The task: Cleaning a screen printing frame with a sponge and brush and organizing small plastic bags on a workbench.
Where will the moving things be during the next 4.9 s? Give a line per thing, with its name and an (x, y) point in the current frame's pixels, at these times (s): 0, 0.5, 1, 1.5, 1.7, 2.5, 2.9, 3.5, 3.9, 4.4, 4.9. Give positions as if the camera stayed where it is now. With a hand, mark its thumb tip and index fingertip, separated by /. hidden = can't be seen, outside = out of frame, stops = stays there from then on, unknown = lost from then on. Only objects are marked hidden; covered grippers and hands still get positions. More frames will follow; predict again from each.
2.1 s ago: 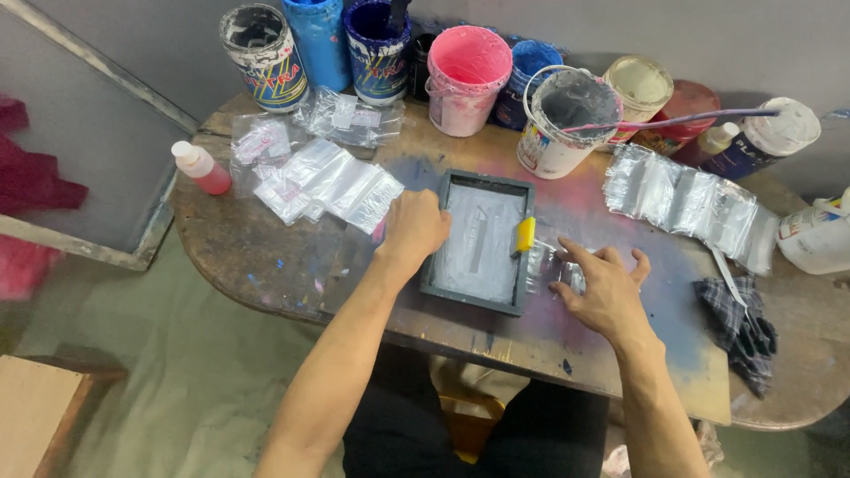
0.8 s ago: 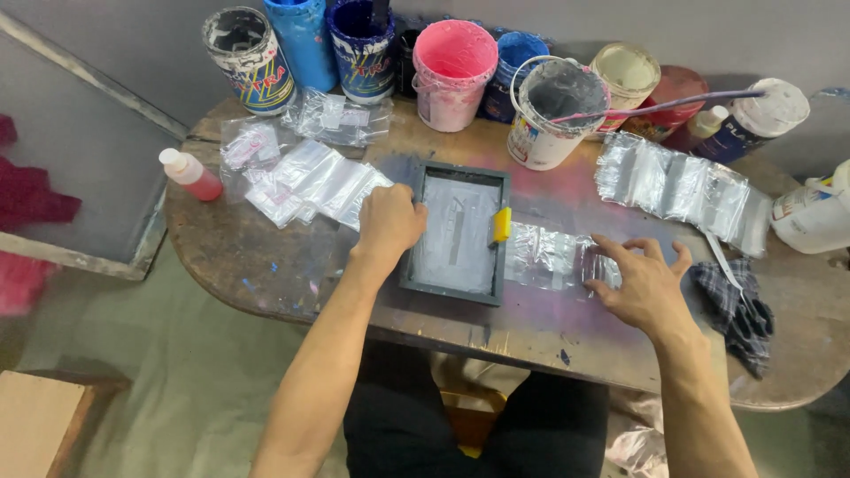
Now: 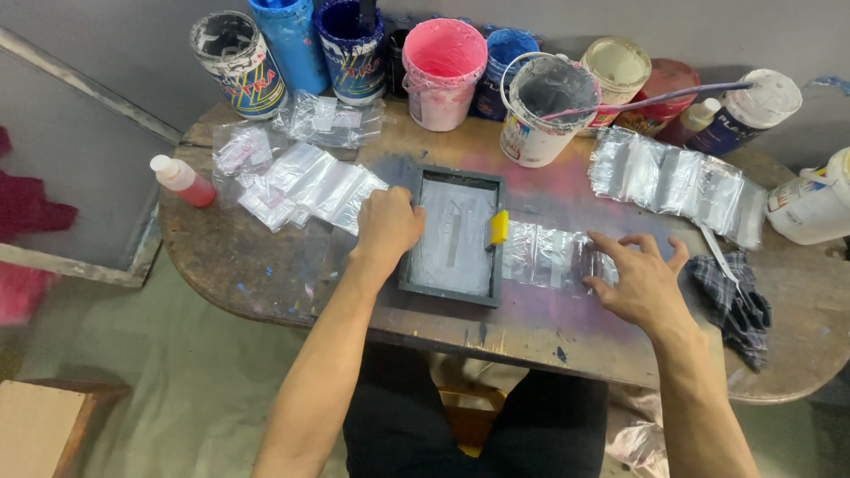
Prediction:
yellow sponge squeegee: (499, 227) (499, 227) (499, 227) (499, 227) (499, 227) (499, 227) (499, 227) (481, 224) (441, 202) (440, 245) (432, 206)
left hand: (413, 213)/(406, 206) (414, 214)/(408, 205) (415, 216)/(407, 206) (416, 216)/(408, 205) (416, 215)/(408, 205) (419, 214)/(410, 205) (418, 201)/(416, 180) stops
right hand: (593, 282)/(594, 237) (592, 282)/(594, 238) (592, 282)/(593, 237) (592, 283)/(591, 238) (591, 283)/(588, 240) (596, 281)/(588, 241) (562, 248)/(555, 224) (496, 229)/(505, 231) (470, 209)/(473, 206) (468, 252)/(469, 257) (464, 212)/(466, 211)

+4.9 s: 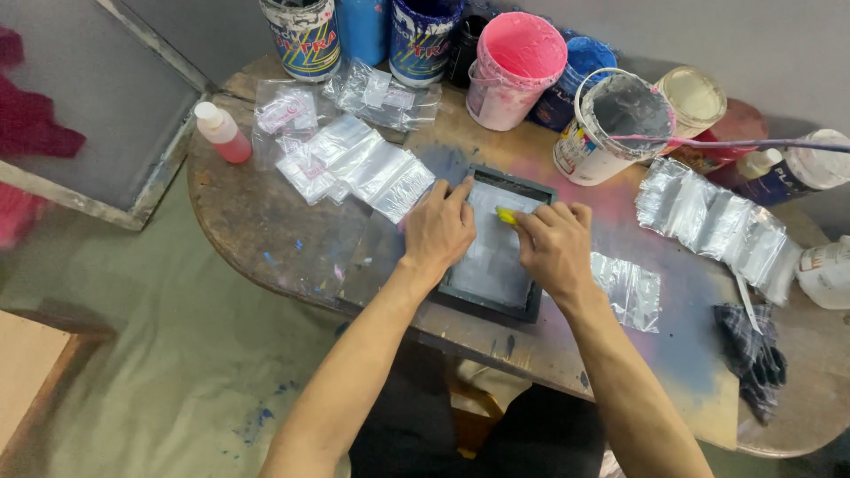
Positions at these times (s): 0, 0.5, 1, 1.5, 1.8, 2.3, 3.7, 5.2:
yellow sponge squeegee: (507, 216) (493, 286) (493, 263) (508, 253) (495, 269) (501, 211) (505, 264) (489, 291)
right hand: (514, 221)/(516, 220) (505, 289)/(501, 292) (501, 270)/(498, 277) (523, 260)/(525, 263) (502, 275)/(500, 282) (514, 215)/(513, 215) (520, 269)/(520, 269) (507, 291)/(505, 300)

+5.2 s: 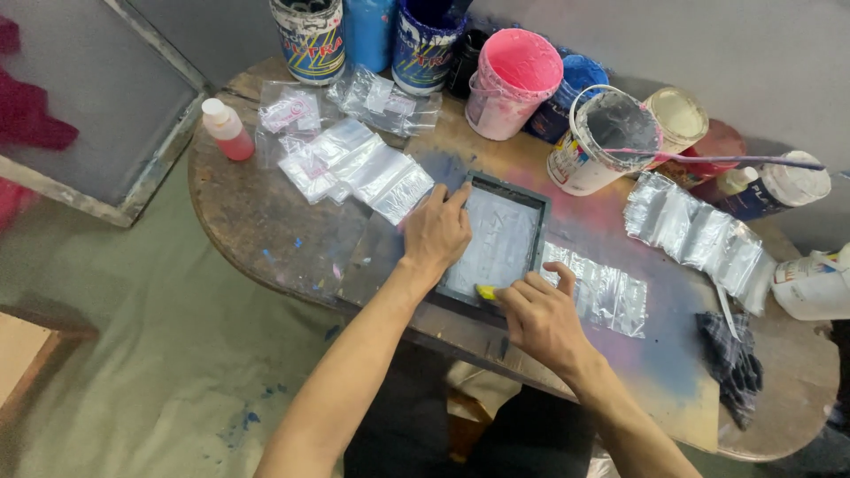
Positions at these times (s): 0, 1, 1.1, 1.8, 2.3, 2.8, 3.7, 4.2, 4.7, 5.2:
yellow sponge squeegee: (486, 292) (474, 217) (472, 239) (508, 243) (494, 276) (490, 219) (493, 273) (501, 214) (479, 287) (507, 229)
right hand: (504, 293)/(501, 302) (484, 219)/(484, 222) (483, 237)/(480, 242) (520, 248)/(517, 245) (506, 279)/(503, 282) (502, 217)/(502, 222) (503, 278)/(498, 281) (514, 213)/(512, 214) (493, 291)/(489, 293) (520, 232)/(518, 232)

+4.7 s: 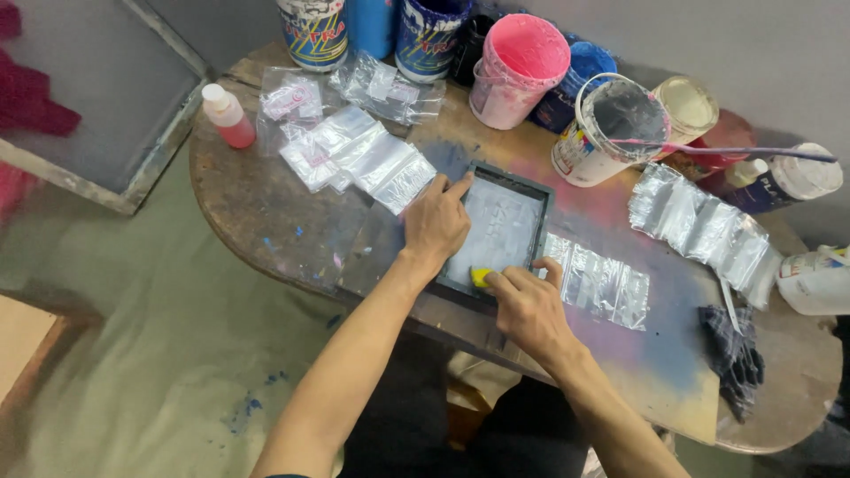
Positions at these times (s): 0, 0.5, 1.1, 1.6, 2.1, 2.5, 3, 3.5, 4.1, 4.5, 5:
small dark screen printing frame: (490, 238) (490, 237) (491, 238) (491, 238) (495, 237) (495, 239) (497, 238) (504, 234) (511, 232) (509, 229) (500, 230)
yellow sponge squeegee: (481, 278) (509, 220) (495, 291) (497, 297) (504, 298) (513, 296) stops
left hand: (453, 199)/(471, 177) (454, 199)/(472, 178) (453, 200)/(470, 179) (451, 200)/(470, 179) (459, 202)/(471, 179) (471, 200)/(472, 179) (468, 202)/(470, 176) (473, 201)/(475, 173) (477, 197)/(479, 169) (474, 196)/(477, 168) (465, 199)/(468, 168)
right hand: (494, 282)/(490, 284) (523, 222)/(521, 223) (507, 298)/(508, 299) (511, 303)/(511, 303) (515, 304)/(517, 298) (568, 279)/(576, 245) stops

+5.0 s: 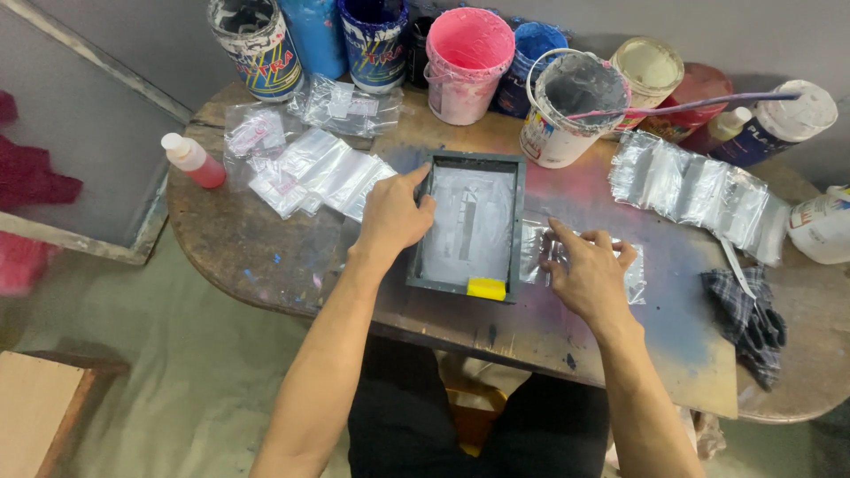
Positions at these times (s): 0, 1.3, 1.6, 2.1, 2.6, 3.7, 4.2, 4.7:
small dark screen printing frame: (467, 226) (573, 258) (624, 280) (664, 287) (674, 288) (651, 284) (638, 287) (634, 292)
strip of clear plastic bags: (564, 262) (564, 262) (564, 262) (564, 262) (537, 250) (505, 230) stops
left hand: (426, 201)/(426, 170) (527, 222)/(530, 188) (580, 239)/(587, 196) (612, 226)/(612, 201) (552, 212)/(552, 214) (490, 201)/(496, 207) (497, 201)/(497, 211) (501, 200)/(500, 212)
right hand: (549, 267)/(553, 223) (630, 261)/(638, 268) (682, 287)/(689, 297) (719, 299)/(724, 310) (732, 302)/(733, 309) (703, 299)/(702, 308) (686, 297)/(688, 307) (682, 302)/(686, 311)

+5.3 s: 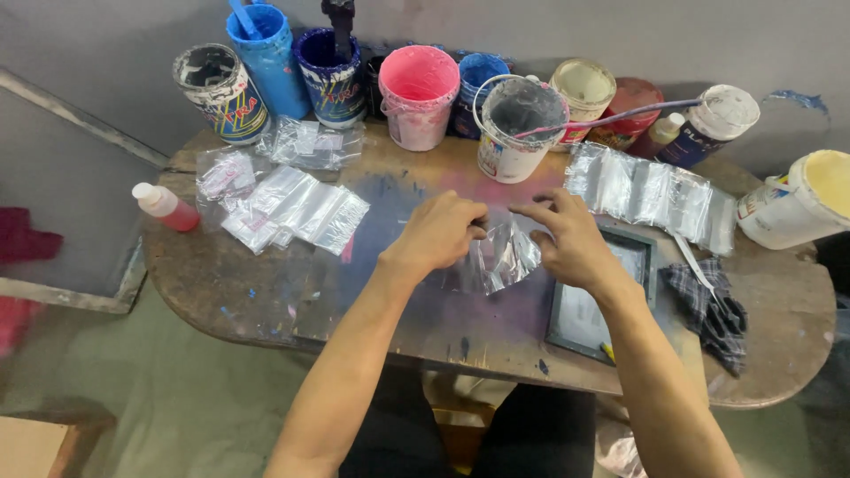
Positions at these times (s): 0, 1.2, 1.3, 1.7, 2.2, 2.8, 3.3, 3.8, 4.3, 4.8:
strip of clear plastic bags: (486, 255) (588, 261) (606, 258) (634, 243) (646, 222) (669, 194) (668, 184) (667, 185) (646, 186) (646, 186)
left hand: (483, 232)/(476, 234) (491, 234)/(510, 223) (497, 247)/(518, 232) (531, 227)/(544, 207) (562, 194)/(566, 204) (576, 175)/(572, 165) (576, 163)/(588, 160) (577, 166)/(590, 156) (544, 194)/(545, 192) (371, 220)/(364, 211)
right hand: (534, 232)/(517, 208) (673, 225)/(669, 223) (688, 227)/(681, 224) (697, 232)/(690, 230) (706, 230)/(695, 227) (750, 203)/(744, 207) (744, 184)/(728, 199) (745, 191)/(734, 190) (644, 186)/(637, 184) (490, 240)/(498, 242)

